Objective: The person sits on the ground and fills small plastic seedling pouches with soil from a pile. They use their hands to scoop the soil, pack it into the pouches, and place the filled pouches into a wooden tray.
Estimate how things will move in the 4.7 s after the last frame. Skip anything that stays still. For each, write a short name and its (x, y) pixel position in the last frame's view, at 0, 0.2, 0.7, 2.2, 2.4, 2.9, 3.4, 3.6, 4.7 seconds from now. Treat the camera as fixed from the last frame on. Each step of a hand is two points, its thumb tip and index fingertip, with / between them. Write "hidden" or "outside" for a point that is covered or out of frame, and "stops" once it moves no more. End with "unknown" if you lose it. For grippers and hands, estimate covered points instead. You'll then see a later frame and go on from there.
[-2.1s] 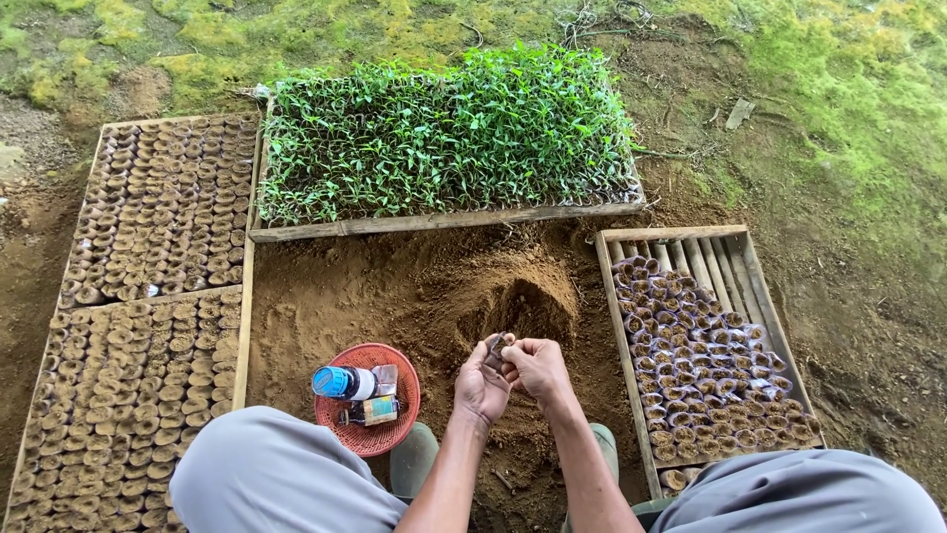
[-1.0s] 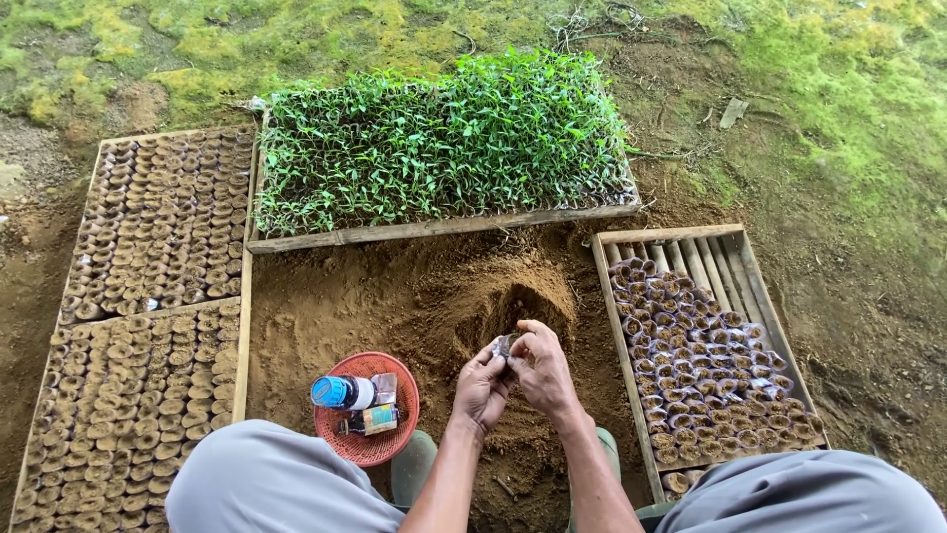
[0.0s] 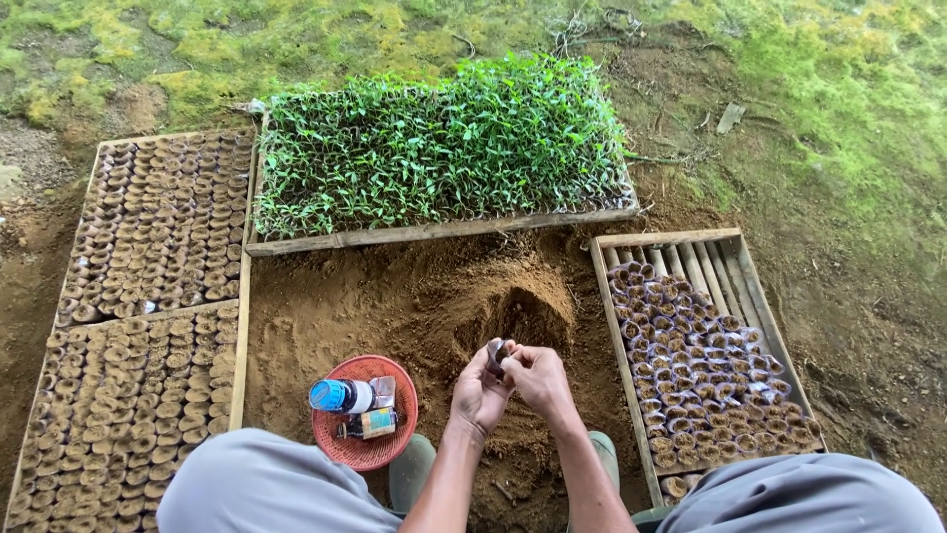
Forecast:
small plastic seedling pouch: (497, 355) (490, 362) (465, 367) (481, 361) (481, 361) (489, 361) (500, 364) (493, 357) (477, 354)
left hand: (484, 346)/(495, 340) (478, 348)/(487, 344) (445, 355)/(458, 348) (462, 346)/(477, 346) (463, 346)/(477, 346) (469, 349)/(484, 347) (489, 349)/(500, 346) (481, 349)/(489, 346) (461, 353)/(468, 350)
right hand: (507, 366)/(506, 376) (502, 373)/(501, 383) (509, 380)/(525, 376) (503, 356)/(492, 350) (502, 360)/(493, 351) (503, 357)/(497, 340) (504, 350)/(500, 346) (509, 353)/(507, 345) (515, 372)/(532, 363)

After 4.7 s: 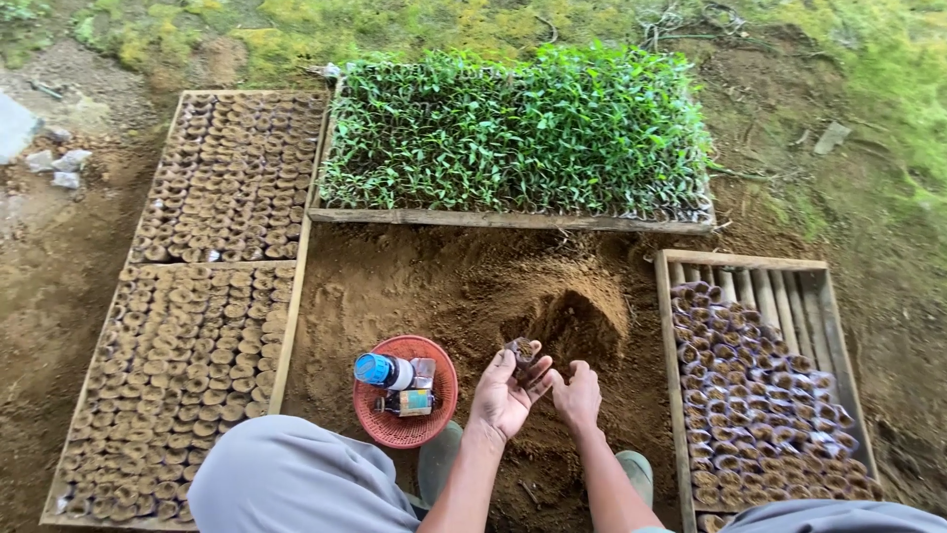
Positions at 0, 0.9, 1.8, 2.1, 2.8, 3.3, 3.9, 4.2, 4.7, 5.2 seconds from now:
small plastic seedling pouch: (522, 354) (535, 358) (543, 362) (542, 363) (537, 365) stops
left hand: (506, 350)/(514, 348) (517, 348)/(535, 342) (526, 348)/(539, 344) (527, 349)/(542, 349) (515, 343)/(543, 348) (508, 344)/(540, 347) (515, 345)/(534, 336) (523, 345)/(545, 336) (521, 349)/(541, 338) (516, 345)/(534, 333)
right hand: (552, 374)/(571, 368) (584, 348)/(573, 345) (562, 348)/(555, 343) (547, 359)/(545, 345) (546, 352)/(550, 344) (539, 371)/(538, 381) (558, 353)/(560, 365) (532, 355)/(542, 341) (529, 360)/(534, 352) (540, 372)/(538, 365)

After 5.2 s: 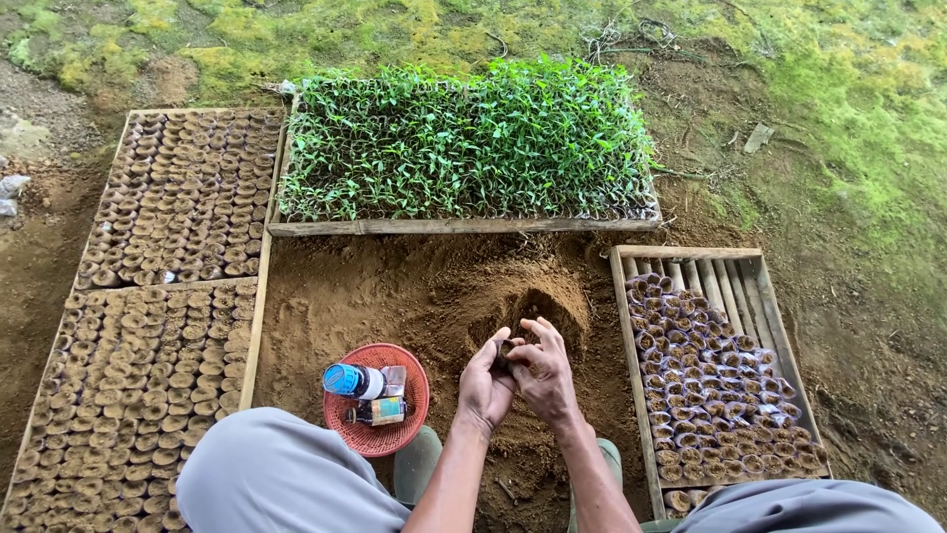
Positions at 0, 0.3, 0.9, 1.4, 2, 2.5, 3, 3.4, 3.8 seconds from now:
small plastic seedling pouch: (505, 357) (504, 358) (489, 357) (486, 364) (497, 364) (502, 366) (505, 365) stops
left hand: (487, 342)/(504, 329) (492, 343)/(505, 330) (471, 343)/(485, 331) (471, 351)/(484, 340) (476, 349)/(491, 342) (486, 349)/(500, 343) stops
right hand: (512, 364)/(509, 358) (507, 369)/(512, 357) (534, 346)/(536, 350) (490, 403)/(493, 390) (528, 360)/(525, 350) (514, 372)/(500, 359) (517, 354)/(522, 348) (522, 346)/(523, 348) (511, 358)/(525, 353)

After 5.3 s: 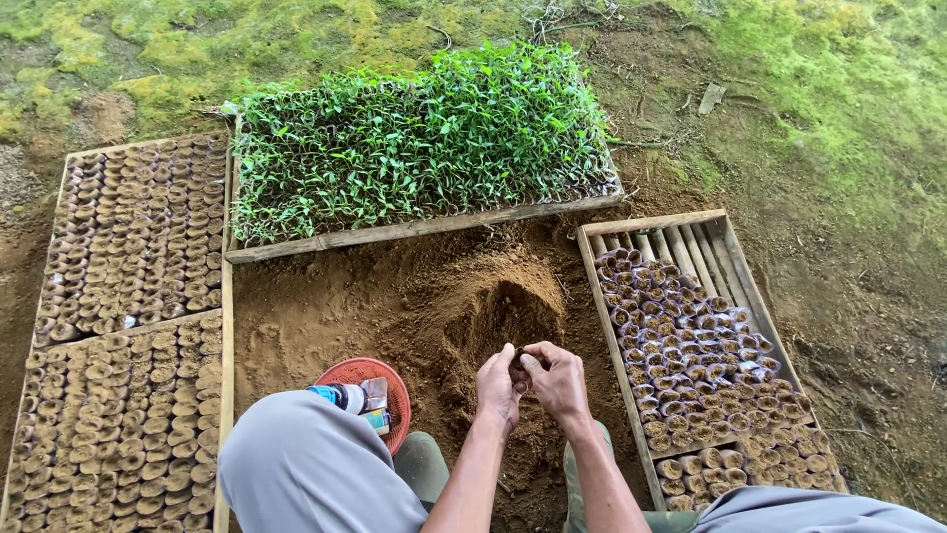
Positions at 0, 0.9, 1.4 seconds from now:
small plastic seedling pouch: (519, 364) (538, 363) (559, 342)
left hand: (506, 345)/(512, 358) (527, 345)/(527, 351) (545, 336)/(551, 333)
right hand: (526, 356)/(522, 351) (550, 357)/(541, 354) (574, 338)/(567, 332)

